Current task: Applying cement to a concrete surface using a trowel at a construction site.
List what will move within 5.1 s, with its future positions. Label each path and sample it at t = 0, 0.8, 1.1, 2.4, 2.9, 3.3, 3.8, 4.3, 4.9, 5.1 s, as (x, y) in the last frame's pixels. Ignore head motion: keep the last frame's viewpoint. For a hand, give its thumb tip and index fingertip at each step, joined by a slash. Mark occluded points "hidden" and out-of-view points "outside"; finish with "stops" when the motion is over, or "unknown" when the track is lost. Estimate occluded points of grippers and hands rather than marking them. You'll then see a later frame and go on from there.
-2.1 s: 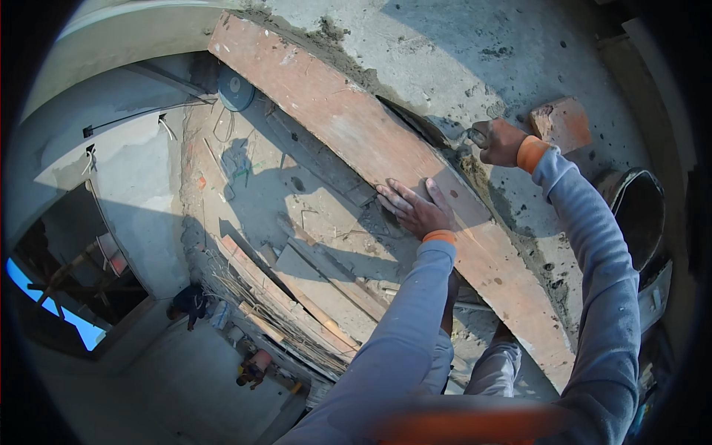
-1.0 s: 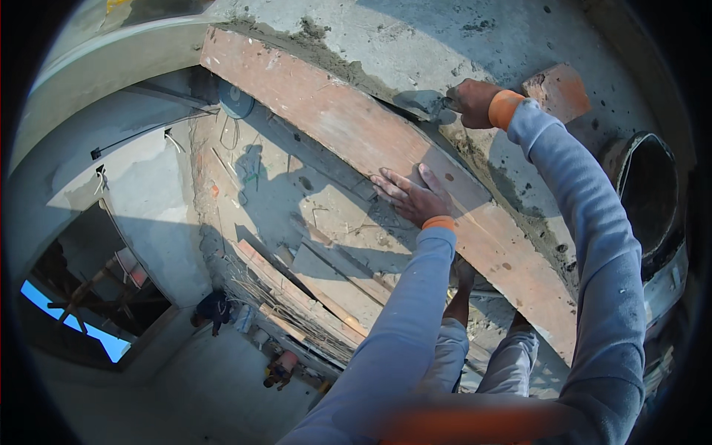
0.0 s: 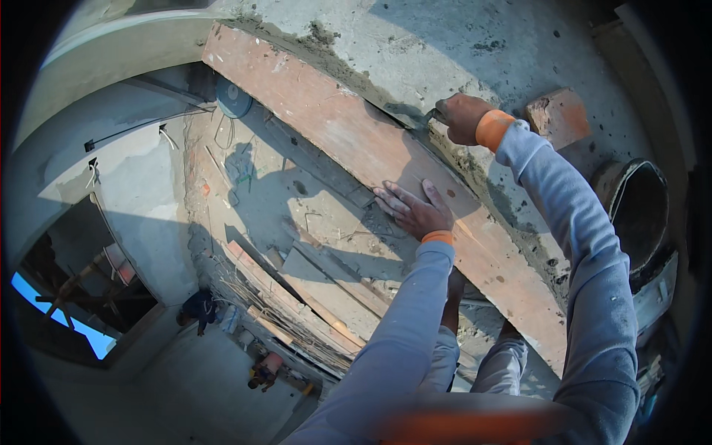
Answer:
pointed steel trowel: (403, 118) (409, 96) (406, 110) (393, 111) (416, 157) (422, 132) (549, 126) (483, 174) (477, 185) (455, 152)
right hand: (459, 126)/(454, 118) (447, 136)/(447, 126) (452, 155)/(447, 137) (383, 173)/(398, 140) (436, 232)/(438, 195) (450, 189)/(453, 168) (530, 218)/(548, 190) (493, 229)/(498, 207) (488, 266)/(495, 233) (466, 214)/(472, 188)

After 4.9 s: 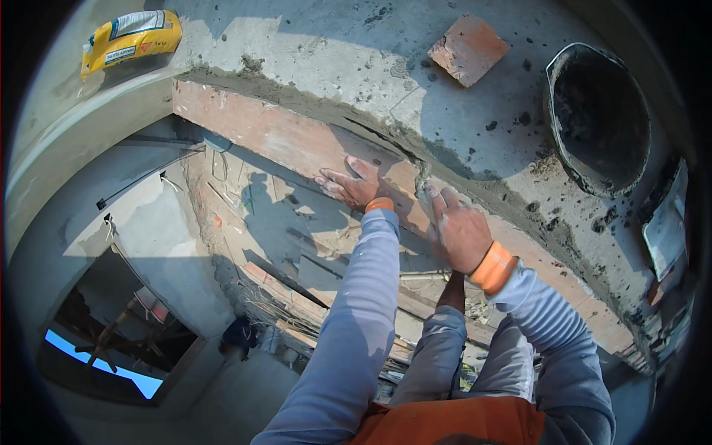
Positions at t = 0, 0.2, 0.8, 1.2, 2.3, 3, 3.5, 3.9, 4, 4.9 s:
pointed steel trowel: (395, 147) (371, 124) (463, 186) (559, 279) (633, 234) (577, 223) (579, 214) (617, 204) (622, 206) (564, 223)
black mortar bucket: (599, 120) (599, 120) (599, 120) (599, 120) (593, 172) (604, 203) (600, 203) (601, 200) (603, 202) (593, 201)
right hand: (434, 224)/(432, 189) (401, 179)/(402, 152) (472, 277)/(480, 247) (529, 331)/(544, 317) (609, 290)/(622, 268) (588, 257)/(596, 229) (583, 265)/(590, 236) (594, 251)/(598, 237) (600, 245)/(603, 234) (568, 278)/(568, 246)

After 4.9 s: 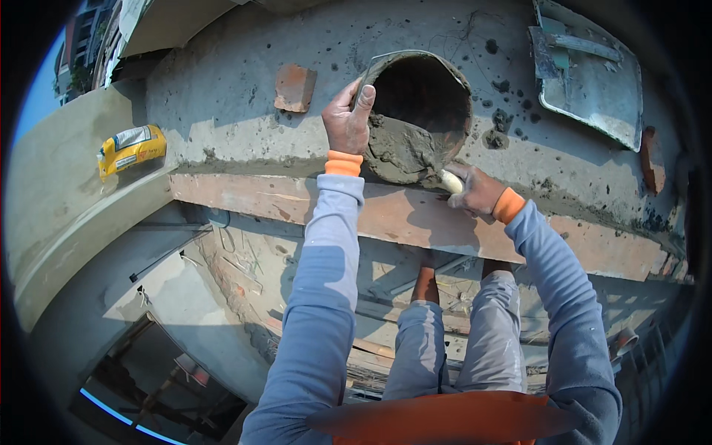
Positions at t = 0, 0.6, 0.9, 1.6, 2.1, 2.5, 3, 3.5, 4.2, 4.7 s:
pointed steel trowel: (409, 156) (383, 121) (282, 163) (227, 150) (218, 161) (219, 177) (216, 150) (224, 155) (243, 160) (236, 163)
black mortar bucket: (412, 117) (360, 66) stops
left hand: (370, 85)/(370, 86) (276, 162)/(259, 171) (266, 188)/(252, 198) unknown
right hand: (455, 202)/(441, 174) (432, 194)/(414, 165) (313, 208)/(303, 192) (246, 177)/(248, 166) (242, 183)/(243, 173) (239, 195)/(243, 194) (238, 163)/(237, 151) (237, 141)/(240, 132) (260, 147)/(260, 143) (250, 141)/(250, 141)

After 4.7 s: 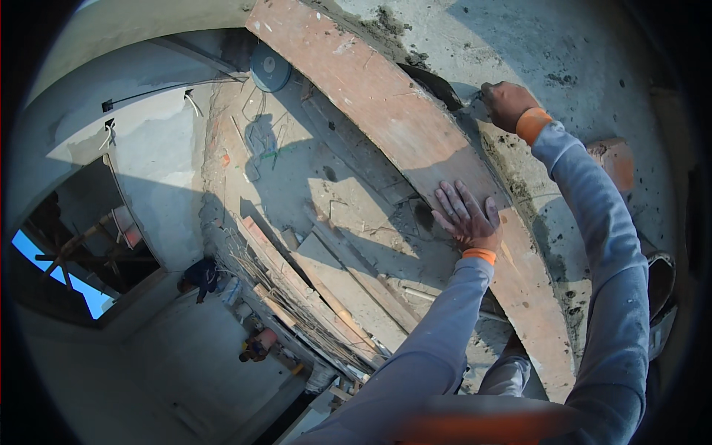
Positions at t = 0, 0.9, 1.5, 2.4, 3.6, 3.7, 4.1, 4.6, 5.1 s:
pointed steel trowel: (439, 89) (463, 105) (436, 95) (464, 103) (463, 110) (468, 103) (508, 197) (530, 357) (522, 396)
right hand: (498, 103)/(494, 98) (514, 136)/(510, 126) (495, 103)/(488, 95) (527, 112)/(519, 104) (524, 118)/(520, 111) (531, 118)/(525, 108) (565, 213)/(564, 201) (521, 376)/(527, 367) (510, 413)/(516, 407)

